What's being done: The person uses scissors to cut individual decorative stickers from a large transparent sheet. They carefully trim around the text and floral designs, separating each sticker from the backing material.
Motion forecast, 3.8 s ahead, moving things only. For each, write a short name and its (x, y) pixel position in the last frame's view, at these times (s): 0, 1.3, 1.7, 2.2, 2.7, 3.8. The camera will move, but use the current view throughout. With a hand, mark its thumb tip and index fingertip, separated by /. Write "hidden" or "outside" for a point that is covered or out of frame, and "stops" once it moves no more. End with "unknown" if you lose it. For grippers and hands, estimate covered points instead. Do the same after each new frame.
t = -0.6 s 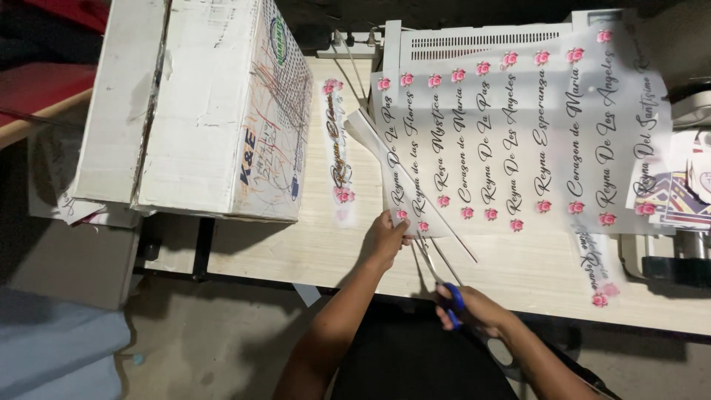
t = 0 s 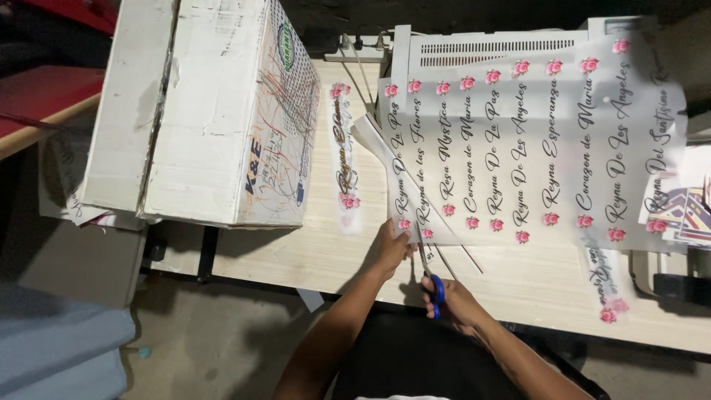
blue-handled scissors: (432, 283) (425, 227) (424, 207) (420, 183) (421, 164) (381, 115)
large transparent sticker sheet with script and roses: (531, 150) (523, 146) (524, 146) (518, 143) (522, 145) (521, 137)
"Reyna De La Paz" sticker strip: hidden hidden (400, 172) (399, 168) (404, 176) (368, 159)
left hand: (410, 232)/(408, 221) (410, 242)/(408, 227) (414, 250)/(414, 230) (414, 249)/(410, 230) (416, 260)/(413, 238) (375, 239)/(369, 220)
right hand: (426, 278)/(425, 290) (418, 224)/(415, 237) (417, 203)/(420, 219) (413, 181)/(416, 195) (416, 162)/(416, 176) (370, 117)/(375, 118)

